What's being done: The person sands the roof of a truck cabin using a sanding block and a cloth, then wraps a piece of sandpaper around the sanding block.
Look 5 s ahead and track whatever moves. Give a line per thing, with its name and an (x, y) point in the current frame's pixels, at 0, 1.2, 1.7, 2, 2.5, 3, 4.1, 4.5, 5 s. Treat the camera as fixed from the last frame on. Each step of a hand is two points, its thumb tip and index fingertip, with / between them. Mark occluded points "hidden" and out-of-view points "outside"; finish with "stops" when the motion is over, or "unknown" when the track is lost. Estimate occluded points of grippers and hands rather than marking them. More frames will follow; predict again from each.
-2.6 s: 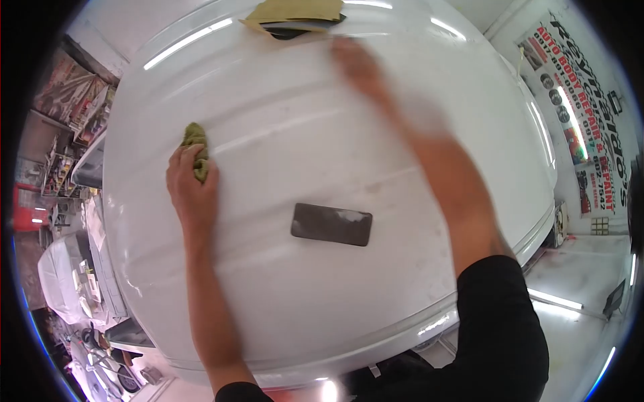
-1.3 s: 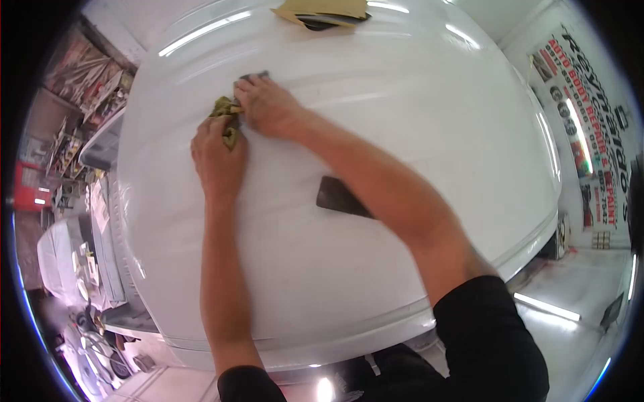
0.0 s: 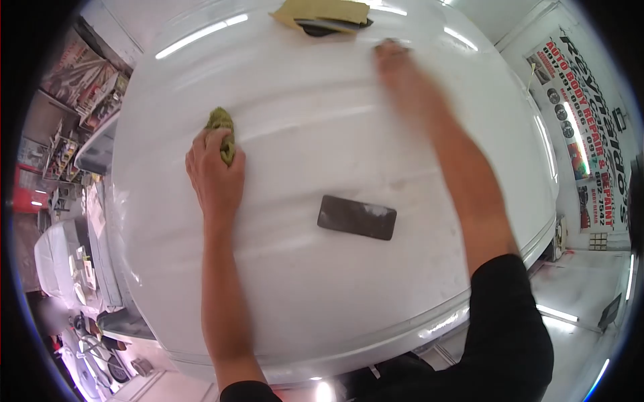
green cloth: (221, 135) (228, 138) (225, 136) (225, 134) (224, 133) (223, 134) (231, 140) (231, 138) (237, 150)
sanding block wrapped in gray sandpaper: (392, 48) (298, 88) (446, 100) (452, 118) stops
flat black rectangular pad: (356, 217) (356, 217) (356, 217) (356, 217) (397, 79) (425, 53) (451, 73) (294, 94) (479, 198)
right hand: (366, 67)/(364, 58) (303, 103)/(299, 95) (442, 120)/(443, 102) (364, 225)/(359, 187) (395, 91)/(397, 75) (419, 48)/(431, 49) (438, 64)/(451, 70) (279, 81)/(299, 79) (472, 195)/(472, 187)

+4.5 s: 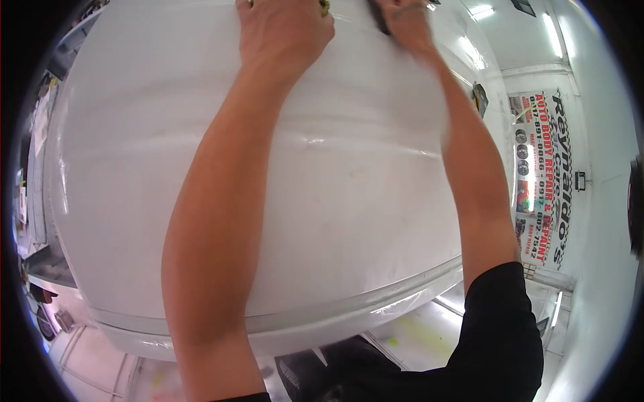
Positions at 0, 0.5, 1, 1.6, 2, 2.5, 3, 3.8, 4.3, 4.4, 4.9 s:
green cloth: (322, 5) (324, 16) (317, 9) (186, 85) (179, 80) (154, 75) (153, 74) (338, 99) (422, 133) (434, 139) (435, 139)
sanding block wrapped in gray sandpaper: (480, 98) (480, 98) (480, 98) (480, 98) (480, 98) (480, 98) hidden hidden hidden (387, 315) (351, 302)
flat black rectangular pad: (380, 14) (488, 179) (480, 115) (469, 100) (373, 42) (385, 208) (442, 262) stops
left hand: (315, 11)/outside (332, 20)/(325, 6) (322, 19)/(319, 8) (190, 124)/(189, 86) (183, 114)/(179, 76) (172, 107)/(164, 71) (182, 108)/(166, 73) (430, 152)/(420, 115) (422, 172)/(430, 138) (427, 179)/(440, 153) (436, 188)/(445, 164)
right hand: outside/(388, 6) (494, 171)/(491, 166) (482, 109)/(484, 116) (467, 89)/(473, 100) (365, 24)/(386, 26) (395, 232)/(389, 207) (483, 132)/(485, 120) (491, 256)/(500, 248) (394, 319)/(395, 310) (386, 318)/(386, 311) (344, 301)/(347, 296)

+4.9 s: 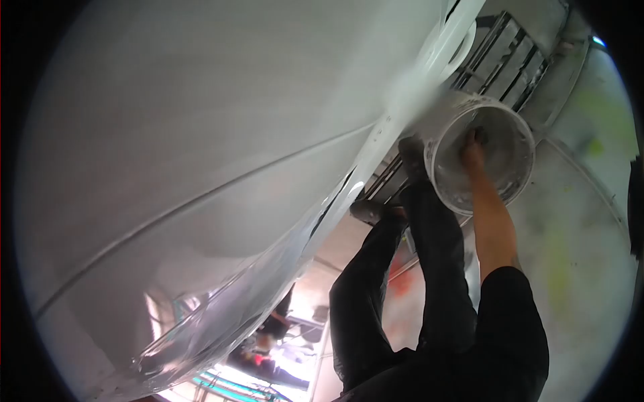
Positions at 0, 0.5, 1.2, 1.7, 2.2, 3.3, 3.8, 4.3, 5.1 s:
green cloth: (43, 287) (43, 286) (56, 318) (56, 318) (56, 318) hidden hidden hidden hidden
sanding block wrapped in gray sandpaper: (479, 137) (510, 182) hidden hidden outside (58, 300) hidden (88, 302) hidden
right hand: (466, 142)/(468, 129) (514, 184)/(516, 171) unknown

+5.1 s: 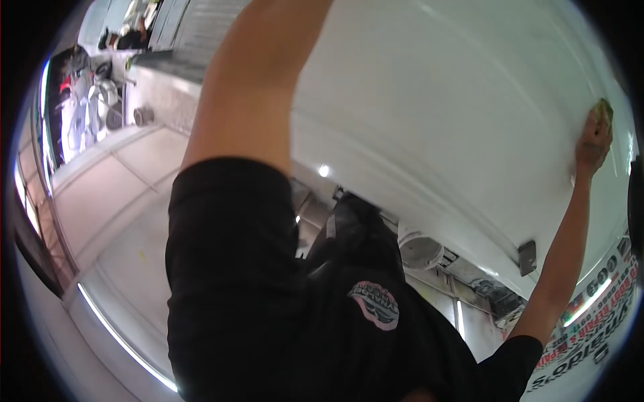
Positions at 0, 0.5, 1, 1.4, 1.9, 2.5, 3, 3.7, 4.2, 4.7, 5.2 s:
sanding block wrapped in gray sandpaper: hidden hidden (318, 7) outside outside hidden hidden hidden hidden hidden hidden

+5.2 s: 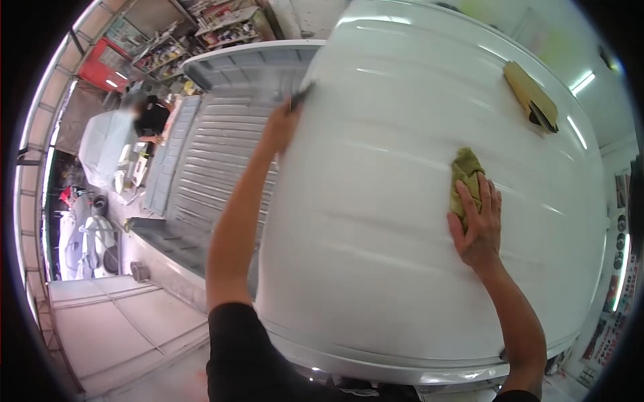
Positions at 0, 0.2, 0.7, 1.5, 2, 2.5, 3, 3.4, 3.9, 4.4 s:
sanding block wrapped in gray sandpaper: (300, 97) (319, 62) (319, 60) (298, 113) (295, 115) (305, 106) (319, 85) (319, 104) (320, 85) (335, 83)
left hand: (302, 100)/(301, 102) (316, 74)/(314, 77) (319, 77)/(317, 71) (297, 116)/(296, 106) (298, 118)/(297, 108) (305, 111)/(303, 94) (315, 93)/(314, 81) (316, 107)/(312, 89) (317, 94)/(311, 80) (340, 98)/(333, 78)

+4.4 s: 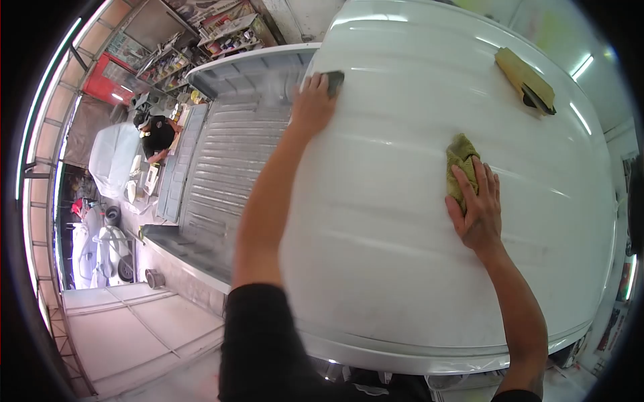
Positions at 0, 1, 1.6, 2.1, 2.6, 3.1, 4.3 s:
sanding block wrapped in gray sandpaper: (330, 82) (339, 71) (321, 90) (332, 76) (344, 81) (350, 109) (382, 95)
left hand: (336, 96)/(328, 78) (352, 78)/(343, 68) (338, 90)/(332, 78) (353, 83)/(353, 72) (366, 96)/(366, 83) (373, 119)/(372, 105) (386, 103)/(389, 86)

